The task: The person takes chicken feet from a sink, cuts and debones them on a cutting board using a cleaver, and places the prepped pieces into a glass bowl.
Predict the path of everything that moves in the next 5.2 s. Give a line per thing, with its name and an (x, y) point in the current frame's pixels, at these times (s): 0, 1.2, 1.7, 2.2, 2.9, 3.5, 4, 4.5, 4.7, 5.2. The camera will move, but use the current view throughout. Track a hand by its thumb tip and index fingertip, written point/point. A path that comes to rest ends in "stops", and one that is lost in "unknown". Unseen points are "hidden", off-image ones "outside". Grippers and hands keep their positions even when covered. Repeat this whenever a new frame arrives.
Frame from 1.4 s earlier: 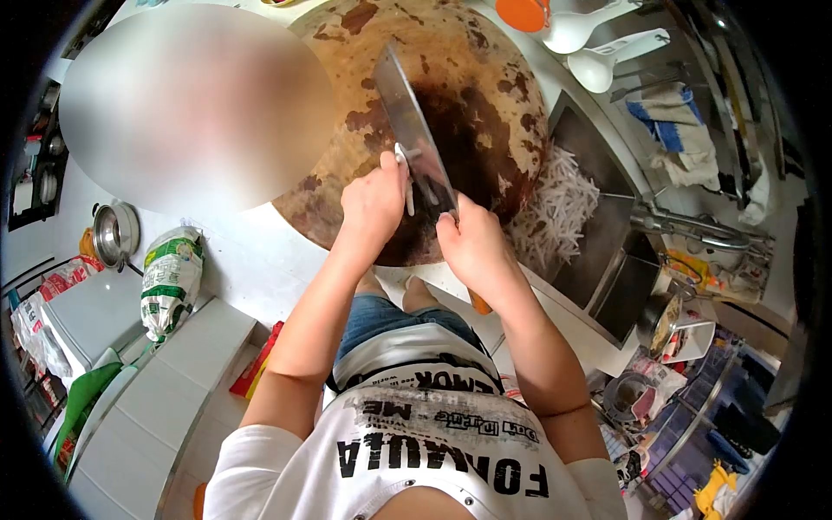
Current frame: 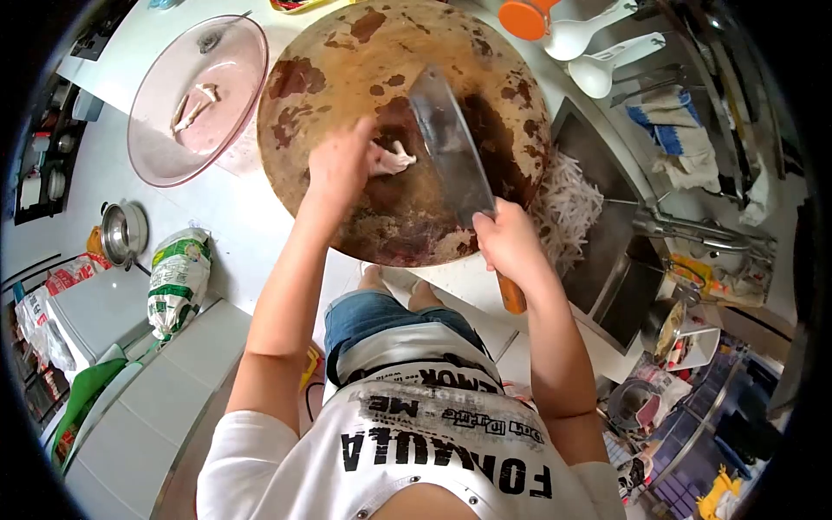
steel cleaver with wooden handle: (455, 156) (415, 151) (408, 128) (412, 133) (426, 124) (413, 146) (431, 180) (435, 192) (446, 204) (439, 165)
pale raw chicken foot: (394, 159) (409, 172) (409, 178) (406, 180) (421, 175) (416, 177) (416, 177) (416, 177) (416, 177) (421, 187)
left hand: (383, 147)/(366, 135) (391, 164)/(390, 158) (392, 165)/(392, 160) (388, 162)/(388, 152) (380, 156)/(390, 150) (389, 122)/(383, 105) (496, 152)/(514, 80) (494, 171)/(503, 106) (450, 144)/(442, 117) (412, 193)/(417, 186)
right hand: (475, 217)/(476, 225) (433, 220)/(436, 218) (418, 187)/(426, 208) (423, 204)/(425, 200) (446, 198)/(452, 209) (435, 208)/(441, 209) (433, 211)/(435, 216) (438, 224)/(447, 234) (454, 242)/(458, 255) (456, 234)/(459, 247)

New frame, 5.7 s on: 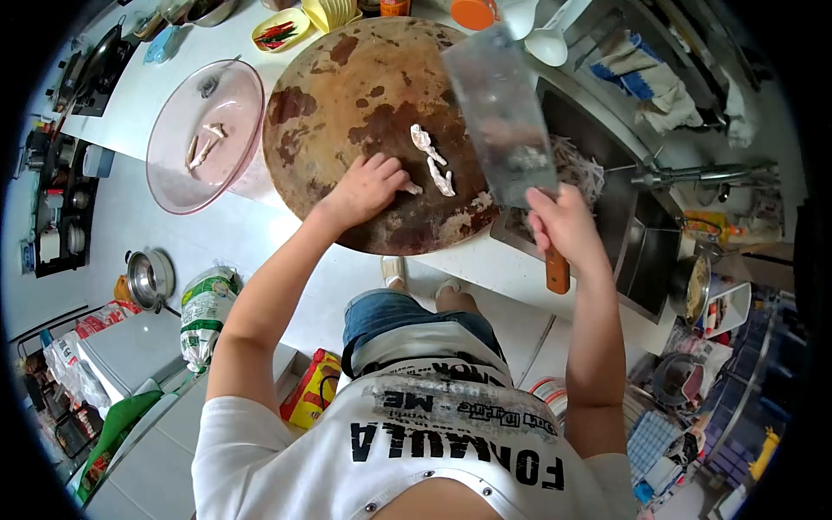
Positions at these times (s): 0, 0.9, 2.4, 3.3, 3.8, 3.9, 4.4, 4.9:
steel cleaver with wooden handle: (504, 130) (478, 154) (624, 266) (593, 212) (485, 129) (473, 129) (494, 149) (470, 119)
pale raw chicken foot: (411, 187) (442, 139) hidden hidden hidden hidden hidden hidden
pale raw chicken foot: hidden hidden (552, 188) (516, 145) (385, 145) (388, 143) (425, 142) (431, 135)
left hand: (392, 190)/(404, 179) (406, 140)/(406, 118) (547, 193)/(549, 183) (508, 140)/(517, 132) (364, 158)/(343, 149) (401, 151)/(365, 151) (416, 135)/(406, 116) (426, 130)/(413, 138)
right hand: (527, 191)/(536, 215) (487, 196)/(486, 206) (617, 289)/(612, 296) (600, 240)/(594, 250) (502, 183)/(498, 193) (490, 185)/(487, 196) (516, 202)/(514, 214) (505, 176)/(507, 186)

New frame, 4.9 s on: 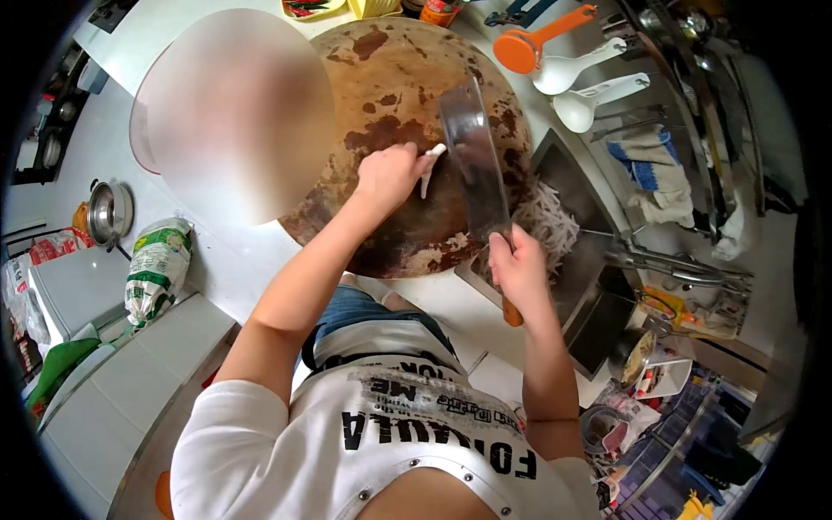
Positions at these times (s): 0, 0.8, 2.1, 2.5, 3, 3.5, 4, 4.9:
steel cleaver with wooden handle: (477, 166) (449, 147) (424, 116) (424, 125) (443, 191) (430, 155) (406, 147) (426, 122)
pale raw chicken foot: (430, 164) (421, 158) (421, 187) (423, 184) (417, 184) (402, 175) (399, 171) (408, 199)
left hand: (427, 159)/(411, 162) (420, 169)/(404, 176) (418, 161)/(407, 164) (418, 167)/(410, 167) (405, 170)/(399, 173) (390, 166)/(382, 163) (388, 167)/(385, 164) (409, 165)/(408, 160)
right hand: (492, 234)/(491, 244) (449, 215)/(448, 207) (435, 183)/(437, 182) (438, 183)/(437, 191) (457, 259)/(465, 266) (439, 228)/(441, 222) (417, 216)/(421, 211) (431, 212)/(434, 205)

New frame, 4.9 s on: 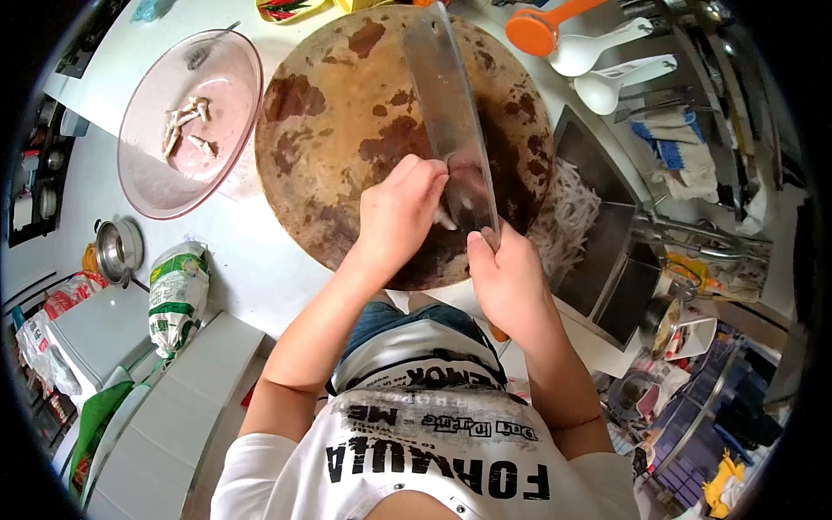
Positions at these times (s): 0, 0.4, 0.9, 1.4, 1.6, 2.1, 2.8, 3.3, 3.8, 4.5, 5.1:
steel cleaver with wooden handle: (455, 130) (467, 151) (460, 162) (422, 184) (417, 194) (397, 189) (434, 224) (433, 220) (410, 193) (453, 197) (503, 198)
pale raw chicken foot: (443, 214) (389, 226) (385, 197) (397, 204) (399, 210) (394, 193) (406, 221) (406, 221) (392, 195) (390, 199) (433, 182)
left hand: (441, 179)/(439, 174) (399, 218)/(371, 206) (373, 219)/(366, 206) (377, 216)/(372, 203) (385, 213)/(379, 200) (379, 202)/(369, 189) (527, 212)/(537, 99) (484, 223)/(487, 144) (389, 204)/(389, 198) (378, 208)/(384, 196) (433, 187)/(422, 158)
right hand: (474, 232)/(473, 220) (482, 232)/(476, 225) (493, 241)/(488, 232) (469, 255)/(463, 241) (461, 262)/(457, 251) (437, 256)/(438, 240) (443, 256)/(442, 254) (442, 251)/(444, 252) (443, 251)/(447, 257) (472, 242)/(475, 253) (516, 241)/(517, 249)

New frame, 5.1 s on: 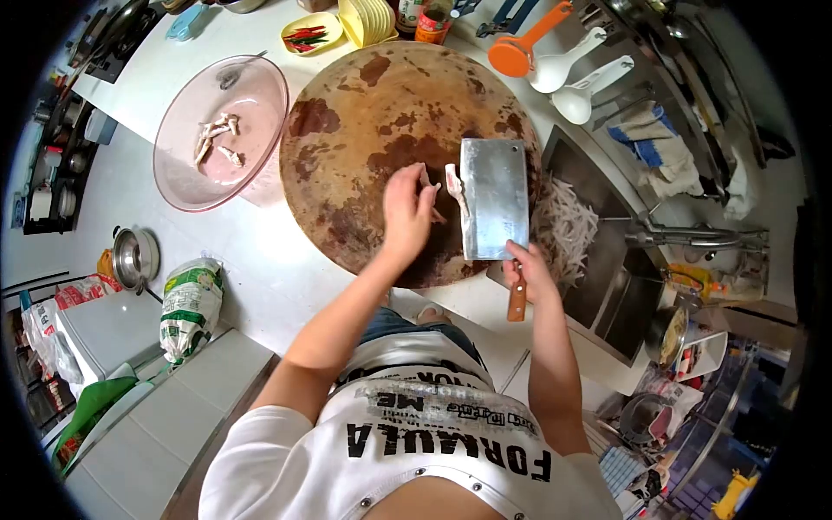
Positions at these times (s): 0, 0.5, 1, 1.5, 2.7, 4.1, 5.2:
steel cleaver with wooden handle: (494, 204) (412, 179) (345, 112) (597, 288) (621, 305) (525, 210) (524, 201)
pale raw chicken foot: (428, 185) (381, 148) hidden hidden hidden hidden hidden
pale raw chicken foot: hidden hidden hidden hidden (554, 251) (458, 198) (470, 224)
left hand: (429, 191)/(419, 167) (401, 165)/(392, 142) (195, 118)/(206, 112) (551, 211)/(552, 204) (554, 243)/(555, 239) (445, 196)/(448, 181) (466, 218)/(462, 203)
right hand: (508, 242)/(510, 250) (420, 231)/(425, 238) (371, 157)/(376, 170) (588, 320)/(582, 328) (617, 339)/(612, 341) (531, 274)/(529, 269) (529, 265)/(532, 263)

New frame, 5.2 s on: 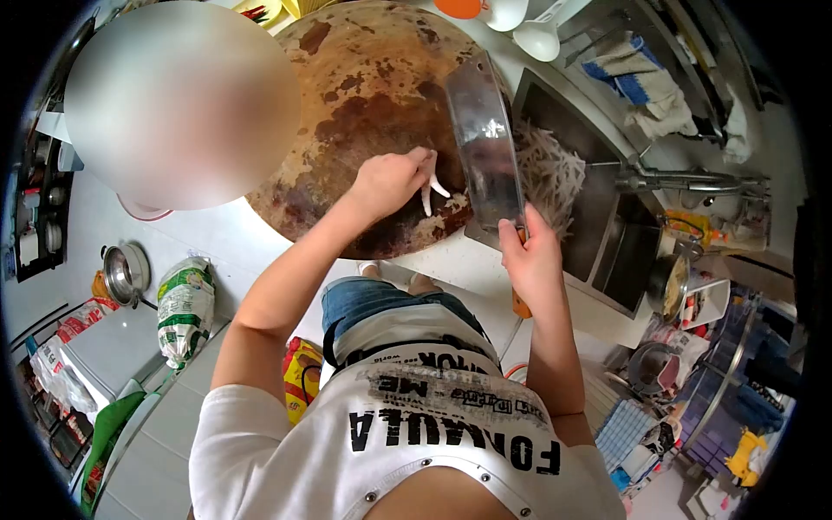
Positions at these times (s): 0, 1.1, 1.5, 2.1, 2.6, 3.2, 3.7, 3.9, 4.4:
steel cleaver with wooden handle: (489, 149) (440, 166) (431, 153) (424, 149) (409, 122) (418, 102) (471, 149) (480, 134) (486, 158)
pale raw chicken foot: (432, 182) (434, 178) (438, 177) (436, 179) (427, 159) (427, 142) (409, 151) (415, 152) (400, 180)
left hand: (427, 176)/(422, 160) (427, 187)/(413, 187) (427, 187)/(415, 188) (429, 187)/(415, 188) (424, 171)/(411, 173) (424, 146)/(411, 149) (395, 160)/(364, 157) (417, 157)/(397, 145) (395, 176)/(399, 170)
right hand: (502, 222)/(507, 218) (482, 233)/(486, 219) (472, 217)/(475, 202) (471, 207)/(477, 201) (454, 186)/(461, 187) (458, 166)/(463, 172) (504, 214)/(510, 225) (507, 209)/(509, 220) (509, 227)/(511, 239)

